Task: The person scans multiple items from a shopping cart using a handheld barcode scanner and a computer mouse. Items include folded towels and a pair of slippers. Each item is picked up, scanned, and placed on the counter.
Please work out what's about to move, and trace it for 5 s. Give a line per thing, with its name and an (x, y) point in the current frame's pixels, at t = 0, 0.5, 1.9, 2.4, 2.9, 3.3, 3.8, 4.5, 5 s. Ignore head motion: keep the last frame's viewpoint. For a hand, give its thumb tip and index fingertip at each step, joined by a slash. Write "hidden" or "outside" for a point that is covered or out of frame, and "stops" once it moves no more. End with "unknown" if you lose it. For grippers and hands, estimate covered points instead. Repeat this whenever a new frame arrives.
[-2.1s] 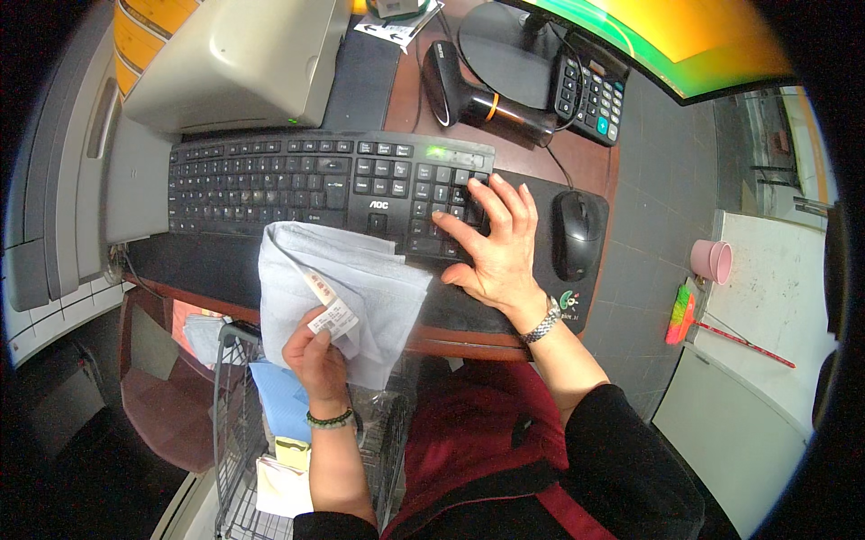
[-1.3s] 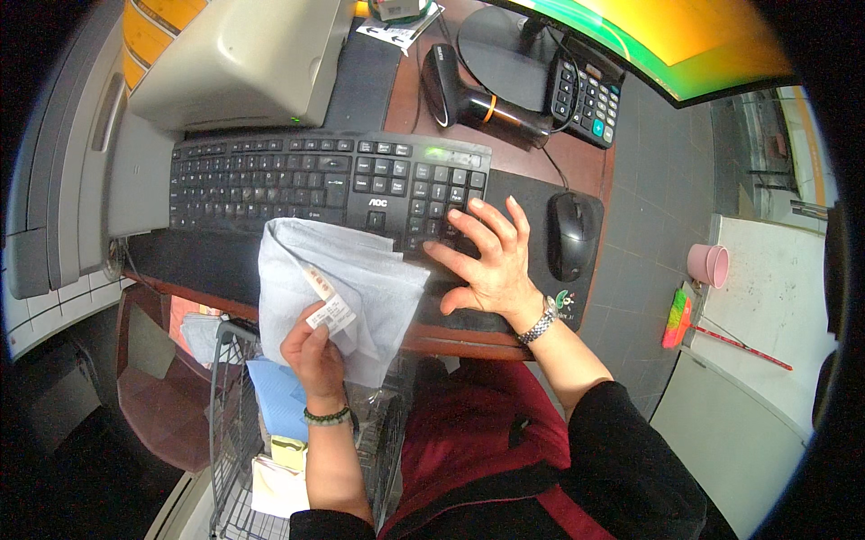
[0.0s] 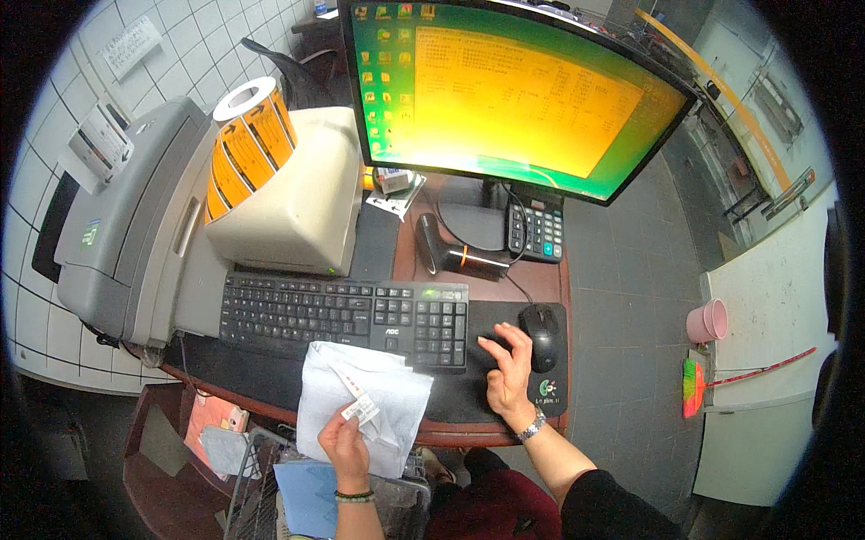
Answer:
right hand: (485, 368)/(482, 340) (493, 363)/(486, 336) (469, 367)/(472, 344) (463, 370)/(467, 345) (466, 364)/(476, 337) (532, 341)/(555, 318) (525, 343)/(543, 316) (525, 339)/(535, 318) (531, 337)/(537, 318)

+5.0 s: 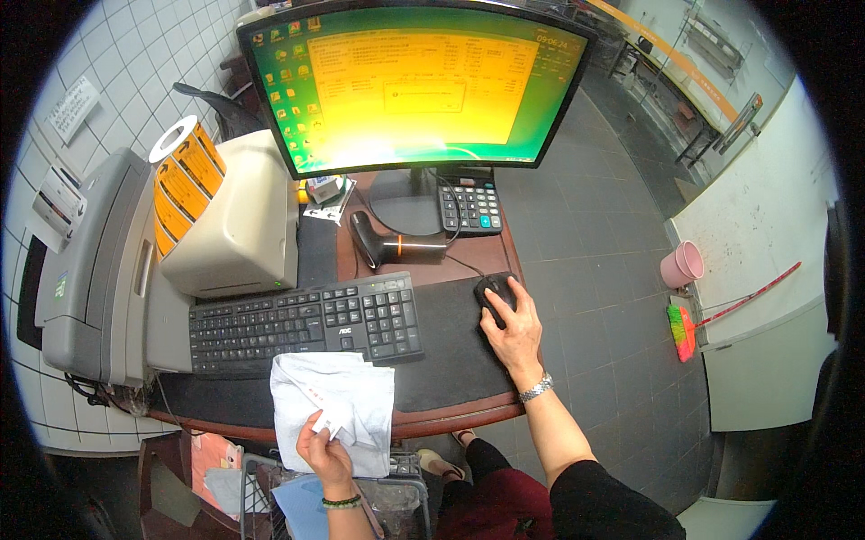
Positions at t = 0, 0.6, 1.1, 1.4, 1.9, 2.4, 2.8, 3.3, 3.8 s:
left hand: (320, 432)/(322, 410) (321, 432)/(322, 411) (322, 432)/(323, 411) (325, 432)/(324, 411) (320, 427)/(340, 414) (305, 421)/(266, 417) (317, 425)/(290, 420) stops
right hand: (488, 312)/(490, 291) (488, 310)/(492, 290) (490, 311)/(493, 291) (490, 310)/(493, 291) (491, 310)/(499, 289) (433, 386)/(423, 370) (482, 308)/(487, 281) (487, 315)/(490, 294) (488, 316)/(489, 298)

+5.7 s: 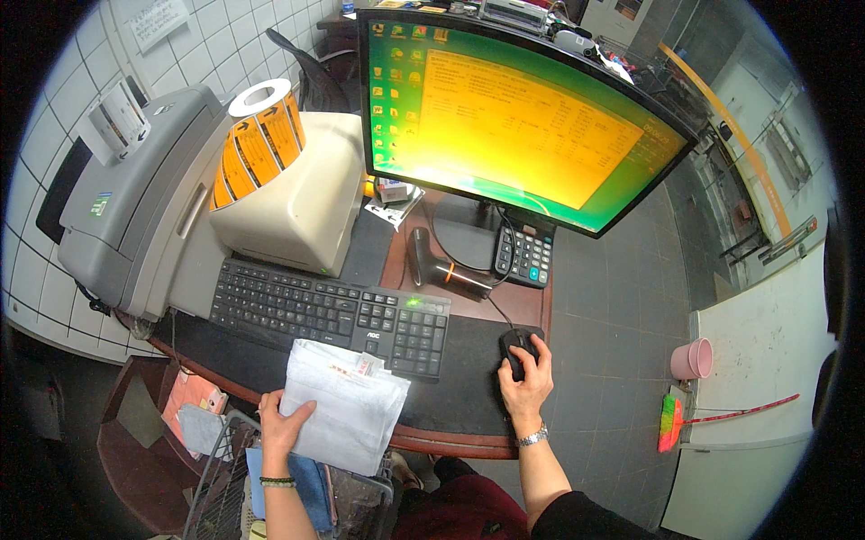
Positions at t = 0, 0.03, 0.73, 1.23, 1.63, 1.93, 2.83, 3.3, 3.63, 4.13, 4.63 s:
pale grey-blue folded towel: (343, 404) (343, 404) (343, 404) (342, 403) (343, 404) (343, 404) (359, 444) (189, 429) (195, 425) stops
left hand: (311, 408)/(290, 397) (311, 408)/(290, 397) (312, 408)/(290, 398) (312, 408)/(290, 398) (313, 407)/(289, 398) (312, 408)/(290, 398) (304, 480)/(284, 464) (141, 468)/(148, 459) (150, 488)/(153, 487) (302, 492)/(303, 490) (286, 486)/(283, 488)

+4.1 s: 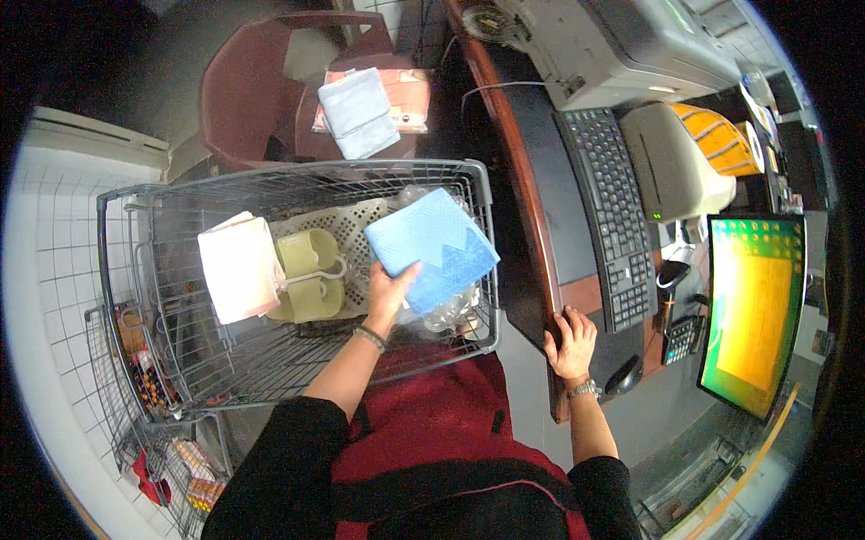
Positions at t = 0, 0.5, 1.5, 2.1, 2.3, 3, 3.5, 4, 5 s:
bright blue folded towel: (431, 251) (430, 247) (556, 272) (558, 278) (558, 277) (555, 273) (558, 270) (560, 272) (563, 253)
left hand: (419, 266)/(405, 261) (407, 245)/(391, 240) (572, 315)/(570, 275) (555, 257)/(556, 265) (558, 262)/(556, 267) (560, 264)/(564, 243) (543, 258)/(544, 252) (565, 292)/(572, 272) (556, 294)/(539, 303)
right hand: (548, 334)/(558, 315) (486, 336)/(489, 318) (590, 302)/(580, 291) (587, 300)/(578, 292) (584, 299)/(577, 293) (581, 295)/(576, 284) (579, 300)/(595, 291) (565, 311)/(567, 311) (570, 302)/(559, 302)

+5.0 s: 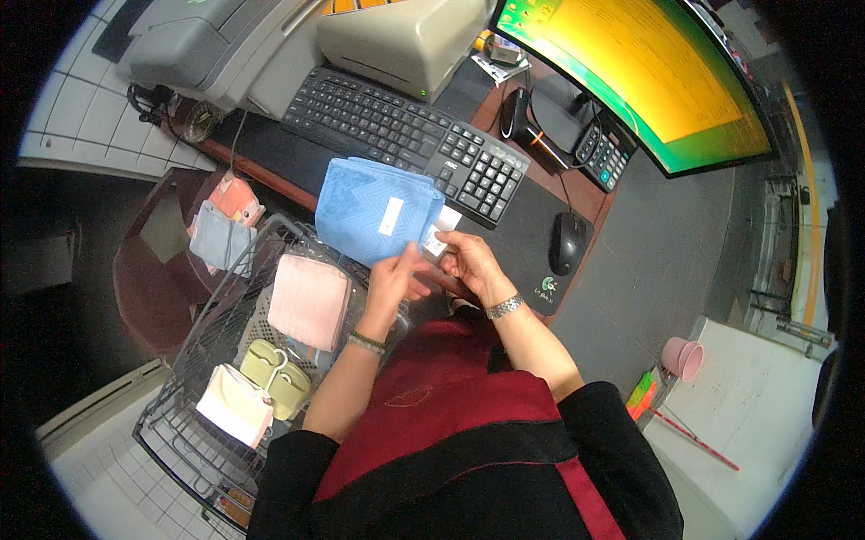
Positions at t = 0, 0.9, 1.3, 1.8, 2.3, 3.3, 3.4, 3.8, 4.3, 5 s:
bright blue folded towel: (378, 212) (370, 212) (360, 207) (363, 207) (361, 206) (354, 210) (354, 210) (351, 208) (352, 201) (353, 200)
black handheld barcode scanner: (526, 128) (522, 121) (533, 115) (503, 196) (507, 195) (519, 124) (521, 119) stops
left hand: (411, 245)/(419, 258) (419, 240)/(423, 242) (410, 234)/(416, 235) (410, 233)/(419, 238) (410, 235)/(418, 235) (401, 240)/(408, 242) (401, 241)/(407, 243) (399, 241)/(408, 246) (398, 233)/(407, 236) (398, 233)/(407, 235)
right hand: (440, 234)/(434, 241) (537, 146)/(535, 110) (528, 144)/(537, 88) (524, 218)/(479, 177) (526, 221)/(488, 182) (515, 145)/(528, 98) (515, 140)/(528, 96) (545, 163)/(573, 138) (545, 244)/(571, 230) (552, 239)/(567, 227)

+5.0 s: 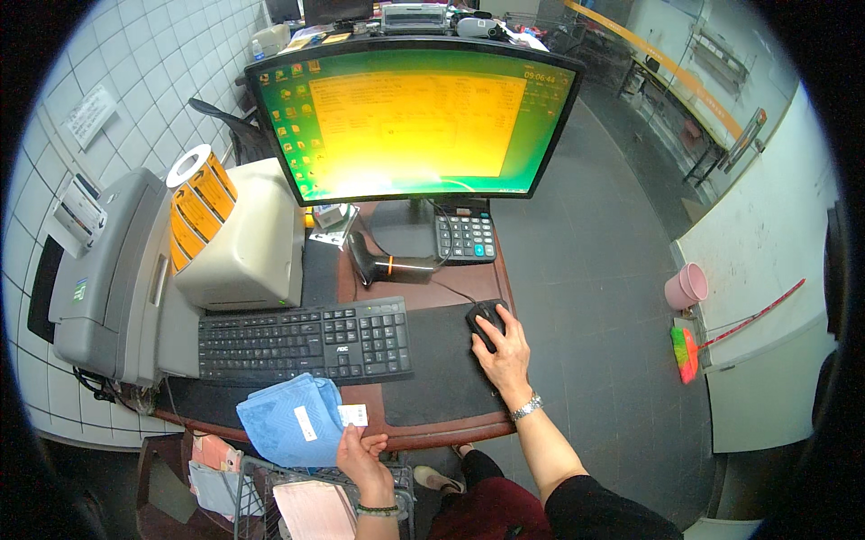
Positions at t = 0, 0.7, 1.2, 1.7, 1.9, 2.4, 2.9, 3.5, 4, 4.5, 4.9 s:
bright blue folded towel: (292, 420) (292, 420) (292, 419) (292, 419) (293, 420) (292, 421) (296, 420) (298, 424) (298, 423) (300, 427) (313, 422)
left hand: (346, 426)/(356, 423) (347, 427)/(358, 423) (348, 426)/(356, 422) (348, 427)/(357, 422) (347, 427)/(357, 422) (348, 427)/(357, 423) (349, 430)/(326, 424) (328, 439)/(315, 427) (337, 437)/(311, 431) (318, 441)/(308, 434) (278, 442)/(261, 443)
right hand: (477, 339)/(480, 319) (483, 341)/(486, 322) (481, 341)/(483, 322) (482, 340)/(484, 322) (482, 340)/(483, 321) (484, 339)/(490, 317) (394, 411)/(383, 400) (352, 426)/(338, 417) (348, 413)/(340, 407) (348, 420)/(331, 416) (365, 418)/(358, 413)

